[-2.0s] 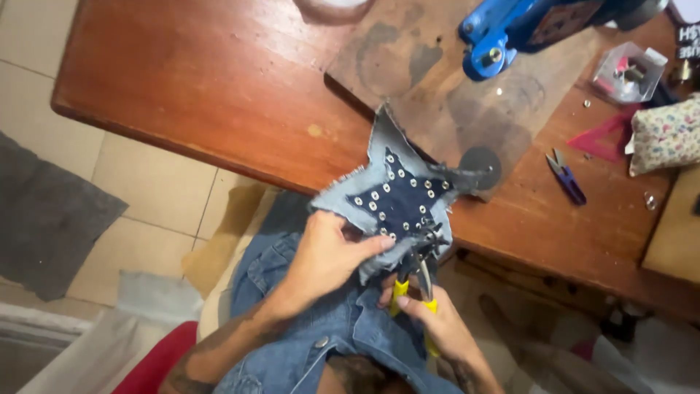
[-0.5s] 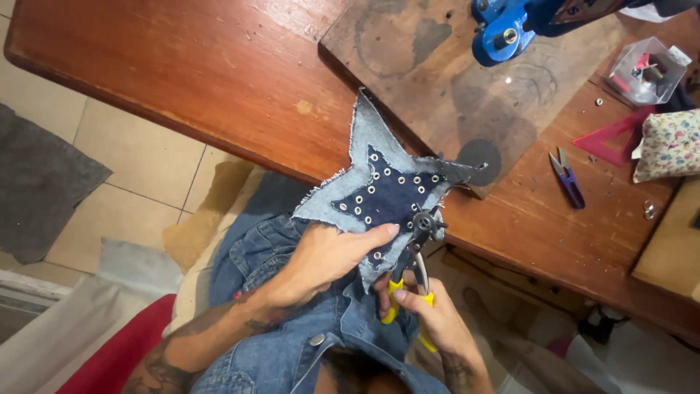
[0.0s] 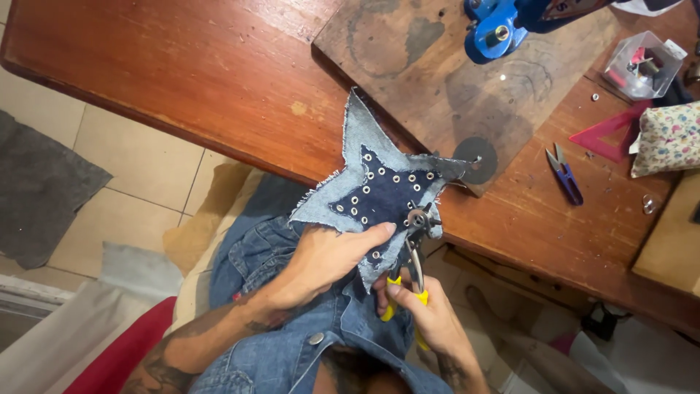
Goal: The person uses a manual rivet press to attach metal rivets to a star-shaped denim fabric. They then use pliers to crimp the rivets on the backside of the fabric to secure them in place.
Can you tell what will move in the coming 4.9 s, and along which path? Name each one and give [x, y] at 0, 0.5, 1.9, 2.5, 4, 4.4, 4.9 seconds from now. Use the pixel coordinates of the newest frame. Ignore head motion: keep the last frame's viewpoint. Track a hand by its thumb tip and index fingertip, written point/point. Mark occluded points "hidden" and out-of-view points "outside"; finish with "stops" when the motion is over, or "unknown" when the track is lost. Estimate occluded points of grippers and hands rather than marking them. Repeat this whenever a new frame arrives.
star-shaped denim patch with eyelets: [383, 197] [384, 197] [378, 160] [364, 133] [353, 178] [361, 188] [361, 190]
yellow-handled punch pliers: [410, 266] [409, 266] [429, 306] [416, 286] [397, 267] stops
left hand: [388, 228]/[384, 240] [388, 224]/[383, 220] [364, 189]/[381, 145] [307, 166]/[293, 202] [371, 222]/[344, 232] [373, 231]/[356, 207] [365, 220]/[352, 200]
right hand: [387, 287]/[376, 290] [384, 282]/[381, 290] [407, 347]/[391, 300] [402, 324]/[390, 280] [385, 297]/[370, 289] [384, 284]/[374, 276] [380, 288]/[363, 277]

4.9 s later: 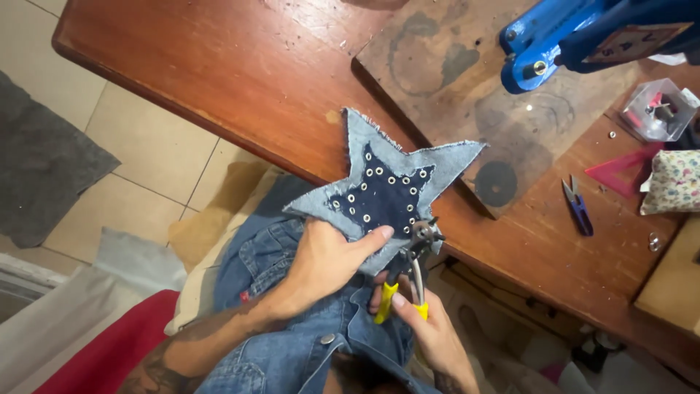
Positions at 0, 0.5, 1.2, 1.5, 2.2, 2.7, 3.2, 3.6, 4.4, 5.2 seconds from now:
star-shaped denim patch with eyelets: [383, 199] [378, 198] [383, 202] [384, 203] [383, 202] [376, 207] [375, 201] [389, 183] [376, 177] [389, 196]
yellow-handled punch pliers: [409, 274] [407, 274] [406, 275] [406, 275] [404, 273] [402, 273] [420, 297] [438, 310] [445, 304] [417, 276]
left hand: [385, 229]/[373, 208] [388, 220]/[374, 198] [383, 221]/[375, 226] [383, 220]/[373, 223] [384, 220]/[375, 217] [379, 237]/[367, 219] [384, 231]/[371, 208] [385, 189]/[381, 159] [373, 222]/[350, 182] [380, 234]/[372, 205]
right hand: [393, 296]/[375, 284] [387, 290]/[378, 299] [389, 293]/[376, 282] [387, 292]/[377, 288] [374, 292]/[381, 302] [379, 287]/[378, 289] [394, 328]/[388, 279] [421, 338]/[414, 293] [430, 331]/[422, 297] [408, 302]/[394, 285]

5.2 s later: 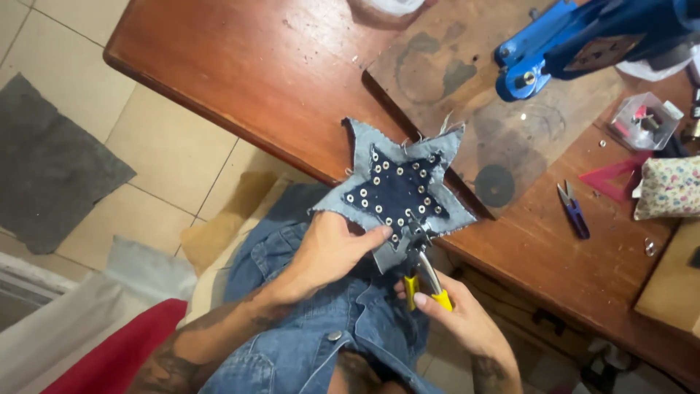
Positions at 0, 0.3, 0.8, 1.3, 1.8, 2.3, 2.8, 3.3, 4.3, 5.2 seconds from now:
star-shaped denim patch with eyelets: [396, 194] [395, 194] [399, 198] [397, 205] [398, 205] [397, 208] [411, 224] [412, 212] [387, 210] [397, 213]
yellow-handled punch pliers: [422, 273] [418, 268] [412, 277] [410, 279] [408, 278] [408, 276] [402, 294] [409, 281] [399, 292] [409, 290]
left hand: [388, 226]/[380, 201] [387, 226]/[380, 204] [391, 229]/[378, 189] [387, 235]/[383, 206] [387, 236]/[381, 212] [386, 236]/[380, 210] [395, 252]/[396, 208] [392, 220]/[393, 205] [389, 224]/[381, 207] [405, 243]/[394, 208]
right hand: [414, 296]/[400, 283] [404, 289]/[391, 285] [395, 295]/[384, 295] [394, 297]/[383, 301] [391, 293]/[382, 306] [386, 292]/[392, 313] [379, 298]/[387, 314] [387, 302]/[393, 302] [379, 307]/[374, 290] [393, 307]/[379, 287]

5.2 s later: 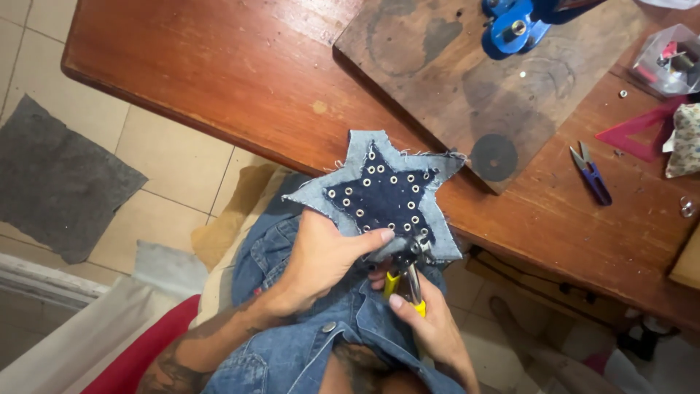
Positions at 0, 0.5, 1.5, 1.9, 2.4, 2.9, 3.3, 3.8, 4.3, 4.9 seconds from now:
star-shaped denim patch with eyelets: [382, 200] [378, 200] [370, 201] [373, 201] [388, 212] [394, 213] [380, 209] [387, 205] [372, 186] [324, 141]
yellow-handled punch pliers: [408, 278] [405, 277] [406, 265] [408, 267] [413, 279] [415, 283] [404, 278] [407, 280] [423, 294] [634, 230]
left hand: [392, 232]/[379, 194] [384, 226]/[369, 192] [379, 221]/[371, 211] [380, 220]/[368, 200] [393, 233]/[390, 212] [396, 237]/[398, 212] [388, 230]/[377, 195] [388, 216]/[380, 184] [384, 213]/[365, 168] [328, 158]/[320, 116]
right hand: [391, 298]/[378, 277] [392, 304]/[380, 275] [385, 286]/[379, 290] [383, 287]/[380, 282] [385, 286]/[383, 298] [388, 295]/[386, 291] [385, 287]/[382, 284] [385, 292]/[377, 278] [408, 319]/[397, 295] [601, 240]/[678, 244]

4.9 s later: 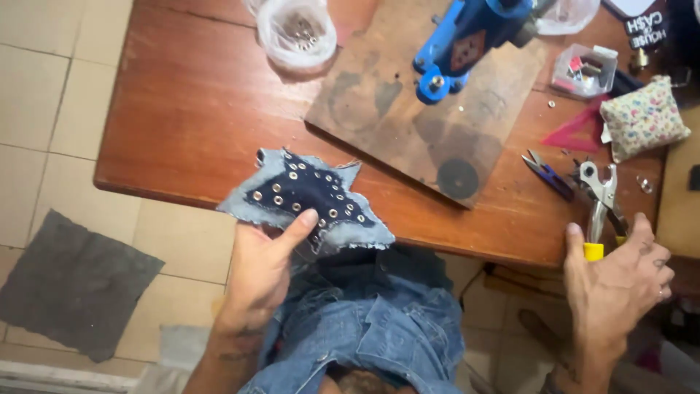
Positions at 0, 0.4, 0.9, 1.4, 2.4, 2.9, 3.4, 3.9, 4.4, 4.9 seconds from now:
star-shaped denim patch with eyelets: [306, 197] [331, 196] [404, 255] [399, 270] [364, 243] [356, 213] [373, 202] [373, 207] [371, 218] [369, 239]
yellow-handled punch pliers: [600, 217] [599, 200] stops
purple thread snips: [548, 176] [548, 176] [548, 176] [548, 176] [546, 167] [568, 194] [418, 236] [412, 233] [418, 241] [416, 253]
left hand: [312, 210]/[300, 179] [322, 207]/[319, 181] [368, 240]/[357, 217] [400, 247]/[397, 253] [372, 247]/[358, 213] [367, 221]/[348, 191] [386, 210]/[368, 185] [386, 217]/[377, 193] [386, 230]/[373, 198] [384, 247]/[384, 199]
right hand: [575, 231]/[640, 221] [549, 214]/[617, 198] [433, 246]/[430, 236] [417, 240]/[412, 228] [559, 190]/[579, 166] [570, 194]/[563, 185] [405, 234]/[420, 219] [399, 229]/[417, 213] [406, 245]/[418, 233] [402, 257]/[416, 242]

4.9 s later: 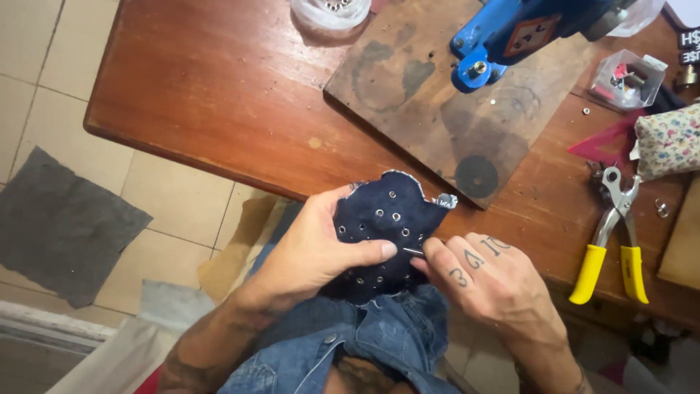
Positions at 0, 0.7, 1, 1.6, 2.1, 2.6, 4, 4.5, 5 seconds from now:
star-shaped denim patch with eyelets: [383, 239] [387, 244] [387, 245] [390, 246] [387, 232] [385, 233] [410, 215] stops
purple thread snips: [422, 254] [426, 261] [426, 260] [428, 264] [445, 259] [433, 248] hidden [447, 254] [421, 245]
left hand: [399, 251]/[404, 197] [403, 257]/[399, 201] [404, 258]/[401, 209] [403, 260]/[401, 213] [407, 246]/[397, 203] [406, 245]/[398, 198] [399, 251]/[395, 245] [387, 235]/[393, 228] [386, 235]/[396, 228]
right hand: [414, 261]/[431, 248] [418, 273]/[431, 253] [419, 273]/[428, 256] [420, 277]/[424, 264] [437, 269]/[449, 258] [426, 260]/[442, 247] [435, 281]/[424, 259] [444, 262]/[442, 244] [415, 253]/[425, 244]

